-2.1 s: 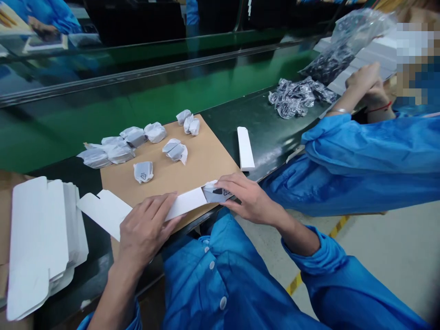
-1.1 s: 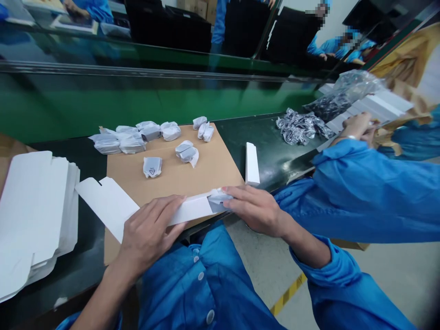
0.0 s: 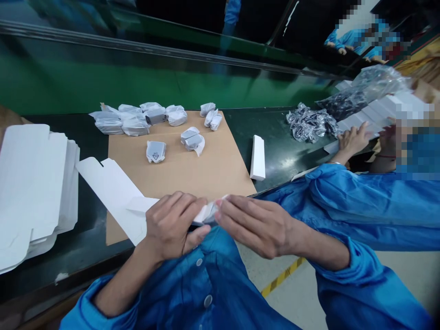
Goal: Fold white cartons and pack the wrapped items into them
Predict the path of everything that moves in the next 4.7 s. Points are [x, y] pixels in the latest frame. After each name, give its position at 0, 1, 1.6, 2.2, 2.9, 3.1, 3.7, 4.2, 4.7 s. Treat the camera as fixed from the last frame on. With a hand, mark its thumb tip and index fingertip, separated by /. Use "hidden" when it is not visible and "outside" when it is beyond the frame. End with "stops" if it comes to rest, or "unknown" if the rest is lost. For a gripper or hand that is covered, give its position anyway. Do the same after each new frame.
white carton: [180, 211] [232, 144] [277, 147] [279, 148] [279, 148] [279, 148] [279, 148] hidden hidden
white carton: [115, 196] [115, 196] [131, 210] [178, 233] [194, 217] [188, 216] [165, 222] [166, 235] [164, 232]
left hand: [210, 223]/[208, 205] [216, 158]/[198, 125] [174, 243]/[165, 209] [150, 252]/[83, 211] [156, 226]/[160, 215] [149, 217]/[151, 213] [178, 205]/[158, 182] [183, 211]/[162, 191] [181, 211]/[152, 177]
right hand: [229, 234]/[216, 218] [216, 175]/[231, 150] [253, 154]/[262, 142] [191, 222]/[183, 214] [190, 234]/[179, 204] [197, 211]/[187, 197] [177, 214]/[168, 191] [163, 203]/[167, 193] [170, 205]/[161, 203]

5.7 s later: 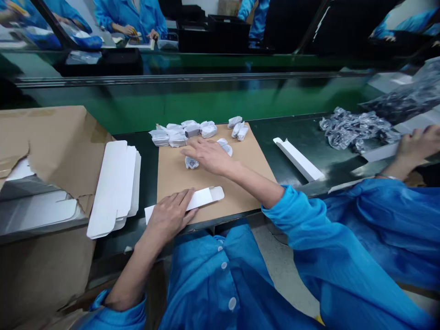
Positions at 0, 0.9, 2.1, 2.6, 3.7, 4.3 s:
white carton: [186, 204] [176, 209] [188, 216] [188, 208] [286, 153] [297, 157]
white carton: hidden hidden hidden hidden [111, 170] [206, 218]
small plastic-wrapped item: [192, 161] [215, 181] [221, 200] hidden hidden hidden
left hand: [195, 206]/[194, 189] [182, 216]/[177, 196] [195, 219]/[195, 202] [199, 213]/[197, 195] [104, 196]/[97, 178] [181, 218]/[165, 194]
right hand: [194, 156]/[183, 155] [217, 185]/[217, 177] [223, 205]/[221, 192] [220, 210]/[214, 179] [286, 168]/[273, 161] [215, 228]/[211, 219]

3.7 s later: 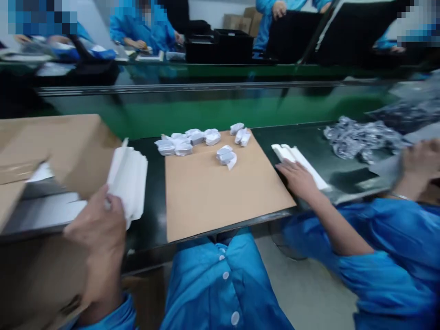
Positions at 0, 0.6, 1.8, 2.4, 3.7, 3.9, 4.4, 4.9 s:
white carton: [289, 162] [299, 167] stops
white carton: [118, 174] [207, 226] [196, 203] [210, 232] [204, 205] [203, 202] stops
small plastic-wrapped item: [228, 159] [228, 159] [228, 159] [228, 159] [228, 159] [228, 159] [229, 168] [228, 169]
left hand: [110, 199]/[105, 181] [182, 224]/[169, 200] [215, 206]/[178, 184] [221, 219]/[208, 201] [203, 199]/[186, 174] [208, 214]/[211, 195] stops
right hand: [288, 177]/[275, 169] [215, 237]/[212, 227] [207, 233]/[209, 196] [214, 193]/[216, 197] [213, 211]/[207, 200] [233, 166]/[225, 162] [227, 166]/[229, 165] [230, 176]/[226, 167]

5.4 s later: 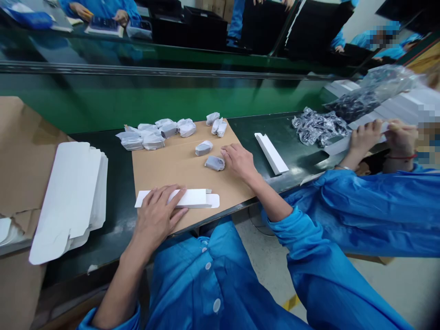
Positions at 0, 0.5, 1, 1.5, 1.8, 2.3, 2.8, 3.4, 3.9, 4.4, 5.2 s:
white carton: [177, 198] [170, 199] [170, 207] [178, 205] [194, 192] [259, 162] stops
white carton: hidden hidden hidden hidden hidden [40, 183] [171, 218] [190, 212] [179, 179] [180, 224] [185, 226]
small plastic-wrapped item: [214, 163] [209, 183] [205, 193] hidden hidden hidden hidden hidden hidden hidden hidden
left hand: [184, 206]/[185, 188] [170, 207]/[167, 187] [168, 214]/[165, 193] [176, 212]/[172, 194] [190, 205]/[182, 187] [66, 207]/[58, 191] [154, 216]/[135, 198] [164, 217]/[168, 205] [172, 210]/[130, 180] [193, 214]/[183, 197] [200, 218]/[164, 193]
right hand: [220, 156]/[220, 154] [217, 190]/[209, 174] [211, 201]/[201, 184] [205, 214]/[199, 176] [206, 184]/[208, 165] [255, 134]/[252, 130] [192, 213]/[190, 208] [205, 219]/[193, 194] [197, 198]/[199, 177] [198, 178]/[189, 175] [187, 207]/[183, 203]

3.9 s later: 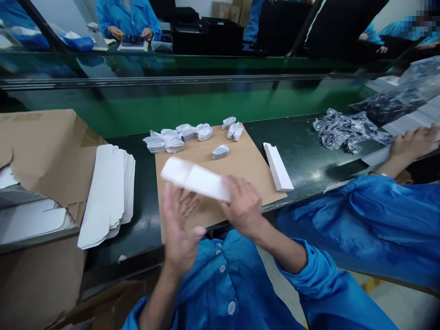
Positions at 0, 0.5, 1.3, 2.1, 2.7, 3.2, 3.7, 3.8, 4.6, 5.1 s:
white carton: [203, 182] [202, 224] [208, 227] [199, 207] [198, 203] [185, 201] [182, 207] [183, 206] [287, 159] [288, 158]
white carton: hidden hidden hidden hidden hidden hidden hidden hidden [104, 181] [180, 178]
small plastic-wrapped item: [220, 152] [220, 152] [220, 152] [220, 152] [224, 160] [219, 189] [217, 193] [218, 193] hidden hidden
left hand: [196, 211]/[160, 180] [213, 216]/[204, 199] [219, 221]/[188, 193] [189, 187]/[164, 172] [203, 209]/[206, 194] [187, 209]/[185, 193] [188, 211]/[188, 197] [189, 211]/[189, 197] [123, 200]/[113, 189] [178, 216]/[173, 200]
right hand: [217, 201]/[219, 180] [221, 181]/[211, 178] [211, 208]/[206, 205] [208, 207]/[198, 196] [226, 165]/[222, 155] [232, 191]/[223, 179] [226, 204]/[217, 183] [227, 202]/[219, 180] [288, 135]/[286, 133] [174, 188]/[174, 177]

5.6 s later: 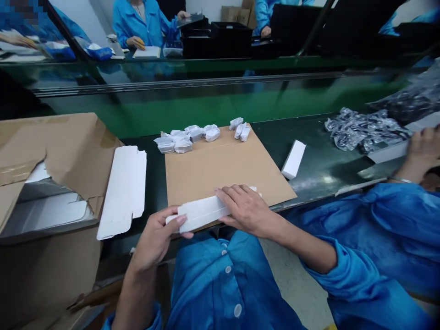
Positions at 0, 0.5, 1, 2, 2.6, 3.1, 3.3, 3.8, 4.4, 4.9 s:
white carton: [210, 209] [222, 202] [223, 206] [208, 222] [209, 235] [212, 213] [207, 209] [198, 206] [192, 201] [198, 209]
small plastic-wrapped item: [236, 122] [236, 122] [236, 122] [236, 122] [236, 122] [236, 122] [234, 123] [230, 172] [238, 172] [224, 199]
left hand: [186, 212]/[189, 209] [197, 200]/[198, 194] [189, 198]/[191, 191] [220, 210]/[205, 191] [220, 216]/[204, 185] [205, 184]/[195, 176] [193, 174]/[189, 173] [200, 210]/[207, 187] [194, 210]/[192, 193] [198, 217]/[199, 199]
right hand: [219, 218]/[212, 192] [233, 211]/[223, 191] [236, 204]/[229, 190] [207, 192]/[209, 190] [214, 214]/[208, 208] [229, 143]/[217, 133] [234, 120]/[228, 118] [236, 164]/[239, 166] [237, 181]/[236, 168] [231, 206]/[220, 194]

